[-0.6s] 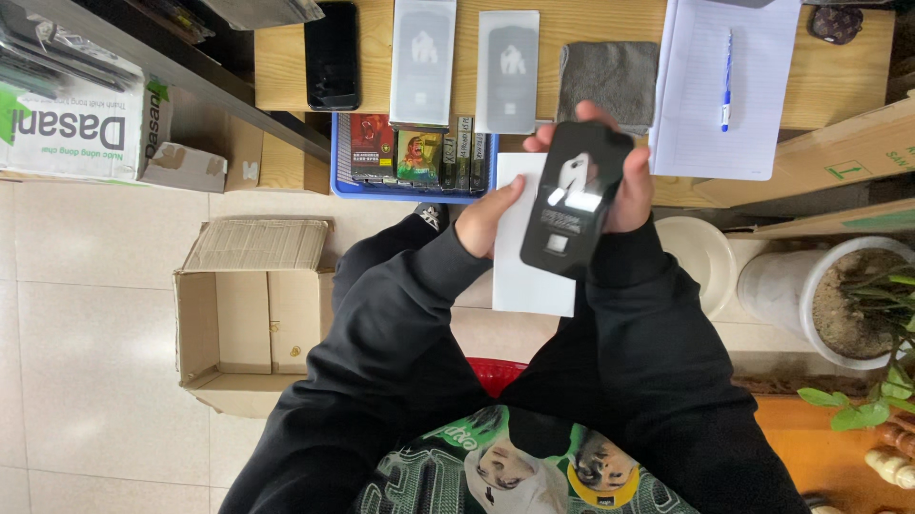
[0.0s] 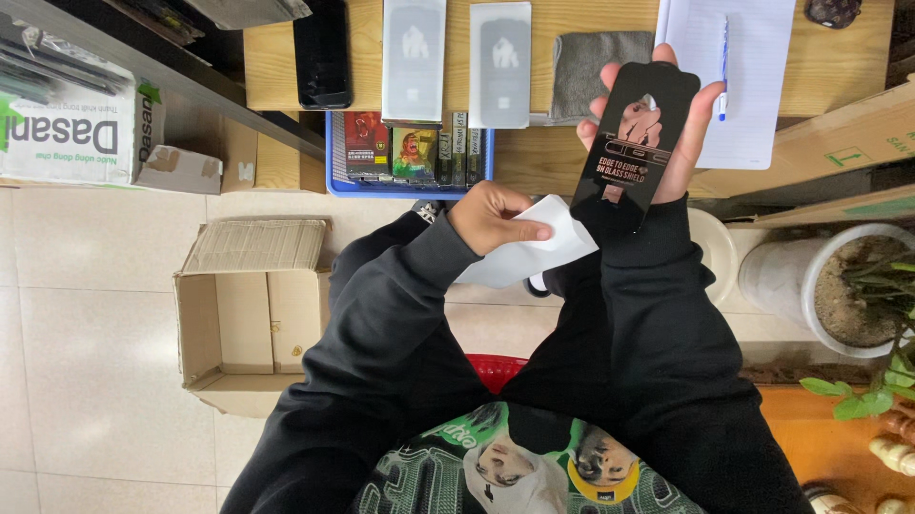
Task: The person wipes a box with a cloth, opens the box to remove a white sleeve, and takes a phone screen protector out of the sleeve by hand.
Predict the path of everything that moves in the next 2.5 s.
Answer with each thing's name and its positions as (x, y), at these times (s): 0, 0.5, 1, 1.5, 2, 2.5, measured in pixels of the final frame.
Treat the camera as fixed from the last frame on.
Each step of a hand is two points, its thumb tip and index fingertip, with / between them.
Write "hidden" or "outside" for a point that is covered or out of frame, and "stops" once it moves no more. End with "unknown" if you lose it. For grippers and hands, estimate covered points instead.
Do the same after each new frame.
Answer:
black glass screen protector: (635, 150) (584, 150) hidden hidden hidden hidden
white translucent sleeve: (532, 248) (544, 250) (519, 212) (513, 209) (478, 173) (500, 144)
left hand: (549, 240)/(539, 242) (550, 230)/(558, 225) (530, 174)/(524, 176) (524, 171)/(517, 171) (450, 118)/(460, 137) (479, 137)/(474, 154)
right hand: (719, 101)/(663, 59) (652, 103)/(608, 72) (557, 153)/(541, 136) (533, 175)/(532, 169) (469, 233)/(480, 227) (471, 194)/(478, 204)

